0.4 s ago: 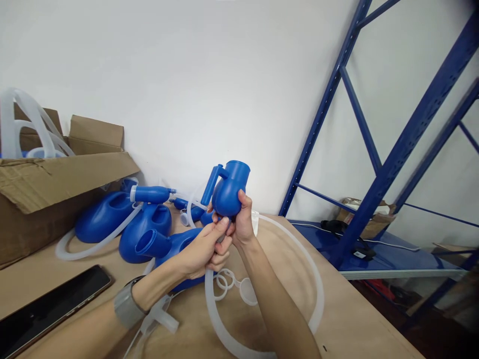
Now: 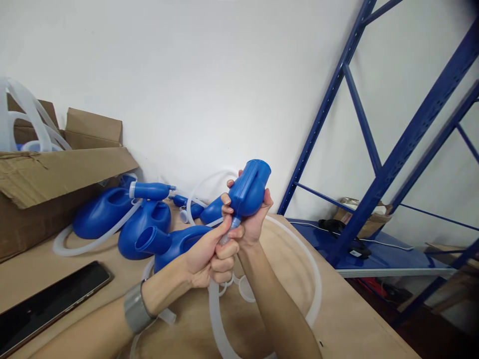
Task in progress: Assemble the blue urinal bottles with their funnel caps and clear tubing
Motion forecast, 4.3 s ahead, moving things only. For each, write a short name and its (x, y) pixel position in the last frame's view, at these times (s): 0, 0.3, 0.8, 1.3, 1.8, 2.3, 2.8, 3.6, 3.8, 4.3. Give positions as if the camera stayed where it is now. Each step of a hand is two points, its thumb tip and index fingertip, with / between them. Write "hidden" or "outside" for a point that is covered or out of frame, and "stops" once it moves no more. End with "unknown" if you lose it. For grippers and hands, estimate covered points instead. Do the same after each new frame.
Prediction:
blue funnel cup with handle: (249, 189) (260, 182) (391, 185) (264, 199) (207, 207) (173, 207) (176, 186) (175, 188) (180, 198) (191, 234)
long clear tube with end cap: (318, 284) (312, 284) (325, 270) (336, 288) stops
white plastic ring: (226, 280) (226, 280) (226, 280) (226, 280) (226, 280) (226, 280) (226, 280) (224, 277) (228, 257) (212, 209)
left hand: (235, 215)/(230, 237) (253, 219)/(238, 237) (274, 193)/(278, 203) (248, 200)/(247, 206) (200, 211)/(204, 184) (179, 196)/(180, 178) (176, 161)/(170, 155) (173, 164)/(171, 178) (184, 171)/(183, 184) (209, 216)/(205, 209)
right hand: (267, 184)/(234, 181) (275, 173)/(254, 176) (405, 187)/(363, 178) (258, 210)/(261, 187) (205, 207)/(206, 196) unknown

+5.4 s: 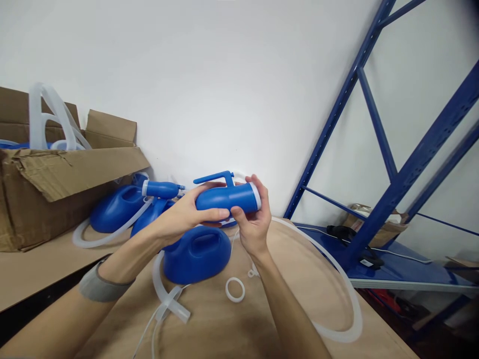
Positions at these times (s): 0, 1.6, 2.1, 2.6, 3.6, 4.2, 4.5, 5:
blue funnel cup with handle: (226, 198) (210, 200) (218, 203) (217, 203) (209, 201) (218, 202) (224, 206) (227, 206)
white plastic ring: (256, 196) (239, 203) (251, 208) (248, 207) (231, 203) (243, 203) (253, 207) (255, 205)
translucent round lid with strap: (256, 269) (261, 268) (260, 264) (258, 259) (258, 207) (255, 207) (254, 207) (258, 204)
left hand: (227, 207)/(221, 182) (214, 206)/(203, 170) (222, 219)/(209, 173) (221, 217)/(209, 171) (214, 200)/(202, 175) (225, 205)/(208, 174) (233, 215)/(213, 178) (230, 200)/(215, 184)
right hand: (238, 203)/(251, 176) (246, 283)/(245, 262) unknown

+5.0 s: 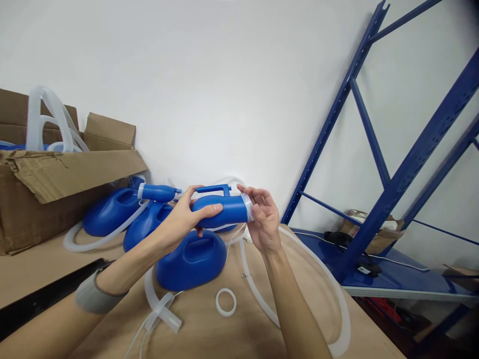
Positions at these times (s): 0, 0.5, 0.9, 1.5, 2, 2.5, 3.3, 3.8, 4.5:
blue funnel cup with handle: (222, 209) (223, 213) (227, 218) (222, 215) (219, 217) (219, 218) (219, 217) (217, 216) (214, 215)
white plastic ring: (248, 208) (254, 215) (256, 217) (252, 217) hidden hidden hidden hidden hidden
translucent round lid with strap: (250, 207) (256, 215) (258, 216) (254, 217) (249, 227) (248, 229) (247, 226) (244, 226) (240, 225)
left hand: (225, 204)/(210, 187) (229, 226)/(208, 183) (233, 212)/(215, 193) (231, 223)/(213, 184) (225, 233)/(217, 184) (224, 230)/(215, 185) (224, 227)/(216, 186) (222, 227)/(215, 186) (218, 226)/(214, 186)
right hand: (253, 203)/(251, 194) (259, 200)/(238, 184) (256, 213)/(245, 183) (253, 220)/(248, 178) (243, 201)/(242, 193) (241, 203)/(237, 209) (246, 202)/(240, 200) (244, 202)/(237, 202) (239, 205)/(230, 205)

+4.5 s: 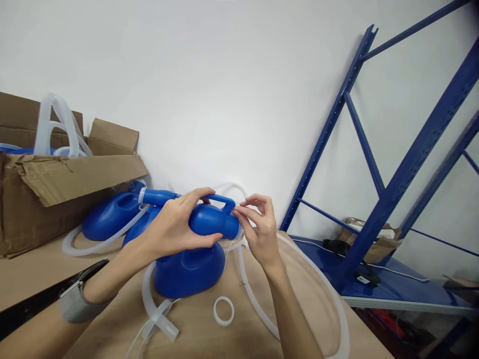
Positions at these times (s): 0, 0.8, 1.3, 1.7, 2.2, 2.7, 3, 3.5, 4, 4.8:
blue funnel cup with handle: (214, 220) (213, 221) (218, 229) (219, 232) (217, 231) (213, 224) (215, 224) (205, 206) (209, 206) (202, 198)
long clear tube with end cap: (342, 314) (342, 314) (342, 314) (342, 314) (342, 314) (342, 314) (342, 314) (342, 314) (342, 314) (330, 311)
translucent round lid with strap: (239, 231) (240, 232) (245, 239) (249, 242) (246, 238) (240, 231) (239, 232) (226, 207) (225, 195) (211, 172)
left hand: (218, 231)/(215, 192) (217, 231)/(212, 191) (218, 239)/(219, 197) (220, 243)/(221, 202) (219, 242)/(222, 202) (217, 239)/(220, 196) (217, 239)/(219, 199) (211, 221)/(196, 192) (212, 221)/(194, 200) (207, 206)/(190, 182)
right hand: (238, 211)/(230, 212) (235, 220)/(230, 208) (238, 216)/(244, 212) (238, 219)/(247, 214) (238, 217)/(242, 213) (237, 212)/(234, 211) (236, 212)/(234, 212) (229, 248)/(226, 214) (176, 334)/(159, 288) (205, 263)/(193, 240)

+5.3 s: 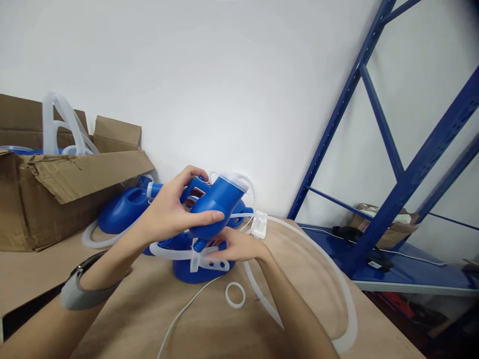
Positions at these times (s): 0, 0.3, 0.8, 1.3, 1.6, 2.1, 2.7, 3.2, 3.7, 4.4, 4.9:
blue funnel cup with handle: (216, 207) (209, 201) (200, 182) (192, 181) (195, 179) (197, 183) (200, 189) (203, 191) (200, 185) (247, 289) (239, 269)
long clear tube with end cap: (349, 301) (347, 301) (345, 301) (347, 301) (326, 269) (243, 213) (248, 208) (258, 202) (263, 206) (259, 216) (247, 224)
translucent round lid with strap: (234, 182) (223, 175) (200, 153) (188, 157) (182, 159) (177, 169) (178, 177) (175, 181) (172, 177) (239, 257) (229, 237)
left hand: (223, 215)/(207, 184) (217, 202)/(195, 176) (205, 184)/(176, 169) (199, 179)/(179, 160) (200, 178)/(177, 168) (202, 180)/(185, 165) (206, 185)/(191, 166) (206, 193)/(194, 177) (204, 187)/(190, 172) (248, 315)/(265, 253) (238, 289)/(250, 219)
right hand: (201, 266)/(192, 246) (197, 305)/(180, 276) (238, 268)/(239, 244) (245, 267)/(248, 256) (251, 228)/(244, 221) (249, 211)/(236, 206) (250, 211)/(240, 203) (253, 203)/(247, 193) (265, 184)/(249, 198) (263, 184)/(245, 202) (242, 206)/(235, 196)

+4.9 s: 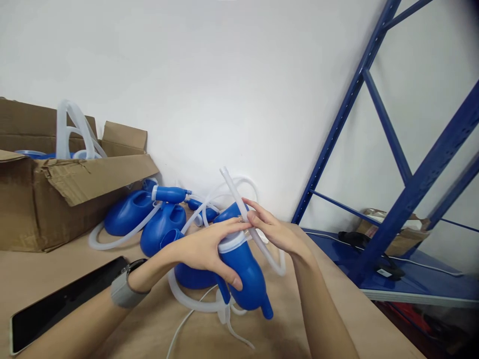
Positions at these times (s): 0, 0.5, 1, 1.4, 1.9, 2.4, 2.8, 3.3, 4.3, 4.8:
blue funnel cup with handle: (242, 273) (238, 267) (239, 275) (241, 279) (242, 300) (241, 300) (233, 291) (212, 204) (215, 206) (223, 212)
long clear tube with end cap: (251, 227) (249, 227) (253, 232) (250, 233) (255, 236) (256, 236) (276, 243) (278, 223) (299, 247) (309, 246)
translucent round lid with strap: (233, 240) (227, 234) (225, 234) (227, 237) (235, 260) (236, 261) (230, 258) (185, 190) (188, 193) (193, 204)
left hand: (241, 293)/(254, 223) (236, 282)/(251, 221) (227, 289)/(251, 227) (229, 294)/(254, 230) (236, 321)/(262, 253) (236, 324)/(263, 257) (226, 311)/(250, 259) (210, 202)/(202, 181) (214, 209)/(207, 185) (218, 227)/(215, 195)
right hand: (246, 210)/(239, 199) (244, 212)/(234, 210) (247, 215)/(235, 204) (251, 206)/(249, 192) (258, 194)/(251, 193) (254, 196)/(243, 195) (264, 194)/(249, 193) (248, 211)/(231, 205) (251, 217)/(254, 224) (257, 220)/(258, 226)

